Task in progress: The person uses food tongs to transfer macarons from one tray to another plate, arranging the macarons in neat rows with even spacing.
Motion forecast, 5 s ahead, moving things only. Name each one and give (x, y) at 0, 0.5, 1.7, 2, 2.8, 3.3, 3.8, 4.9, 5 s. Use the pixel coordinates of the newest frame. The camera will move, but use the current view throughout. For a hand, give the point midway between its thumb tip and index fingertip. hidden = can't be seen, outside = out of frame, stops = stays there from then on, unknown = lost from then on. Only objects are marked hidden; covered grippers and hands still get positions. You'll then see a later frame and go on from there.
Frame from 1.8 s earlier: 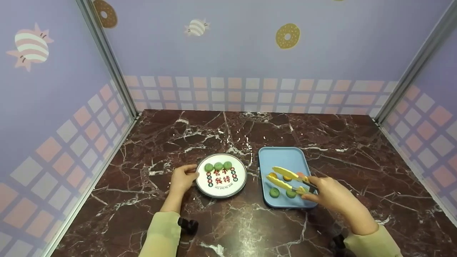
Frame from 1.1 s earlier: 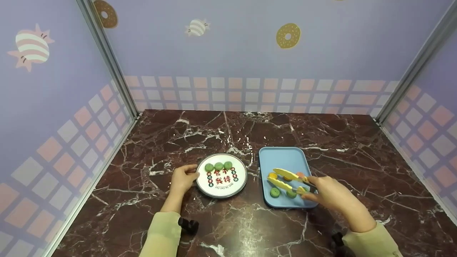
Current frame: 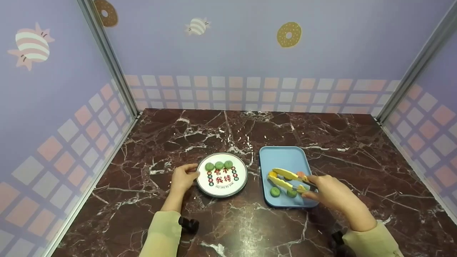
yellow food tongs: (295, 182) (292, 178) (259, 172) (249, 172) (231, 176) (229, 176) (229, 176) (254, 175) (257, 176)
yellow macaron: (273, 175) (269, 171) (237, 167) (228, 168) (212, 173) stops
right hand: (300, 187) (297, 181) (268, 177) (258, 177) (240, 179) (238, 178) (239, 179) (263, 180) (267, 181)

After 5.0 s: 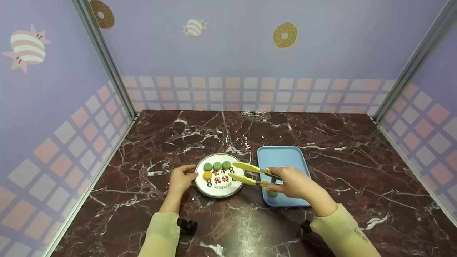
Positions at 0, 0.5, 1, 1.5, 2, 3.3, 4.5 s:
yellow food tongs: (255, 176) (272, 176) (288, 178) (300, 180) (305, 181) (305, 180) (277, 171)
yellow macaron: (286, 175) (286, 175) (286, 175) (286, 175) (286, 175) (286, 175) (255, 167)
right hand: (265, 181) (280, 183) (295, 182) (307, 184) (312, 187) (312, 186) (286, 177)

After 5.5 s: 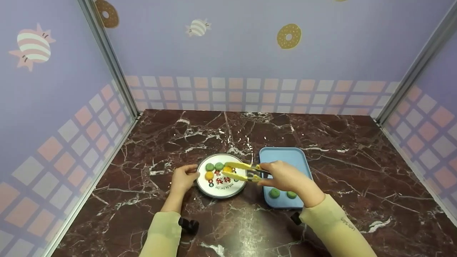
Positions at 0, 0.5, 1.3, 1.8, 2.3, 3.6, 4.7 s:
yellow food tongs: (247, 173) (240, 175) (238, 175) (239, 174) (246, 175) (291, 173) (320, 181)
right hand: (256, 175) (250, 177) (248, 179) (249, 178) (255, 178) (299, 180) (326, 187)

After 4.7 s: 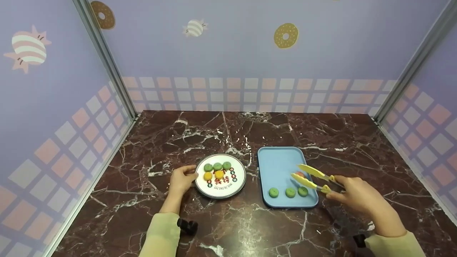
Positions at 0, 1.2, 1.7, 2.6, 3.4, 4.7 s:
yellow food tongs: (318, 180) (318, 181) (318, 181) (307, 175) (286, 172) (250, 173)
pink macaron: (299, 176) (299, 175) (299, 174) (287, 169) (265, 168) (231, 172)
right hand: (325, 186) (325, 187) (324, 186) (314, 181) (293, 174) (258, 177)

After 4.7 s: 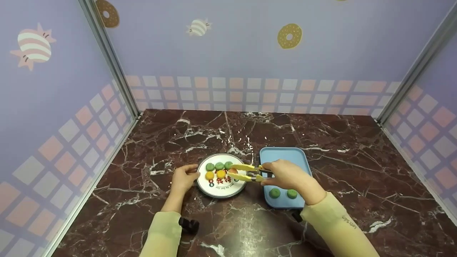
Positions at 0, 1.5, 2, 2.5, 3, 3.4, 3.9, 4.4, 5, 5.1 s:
yellow food tongs: (252, 173) (251, 174) (257, 172) (271, 177) (287, 184) (301, 190) (301, 197) stops
right hand: (260, 177) (259, 176) (265, 176) (279, 181) (295, 187) (308, 193) (308, 200) stops

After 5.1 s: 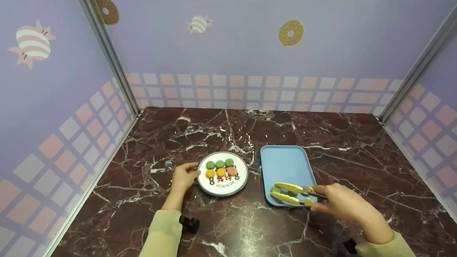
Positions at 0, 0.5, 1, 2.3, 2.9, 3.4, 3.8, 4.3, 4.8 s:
yellow food tongs: (299, 195) (299, 195) (298, 191) (262, 180) (247, 178) (236, 179) (231, 180) stops
green macaron: (276, 191) (276, 190) (274, 186) (240, 177) (227, 177) (216, 178) (211, 180) stops

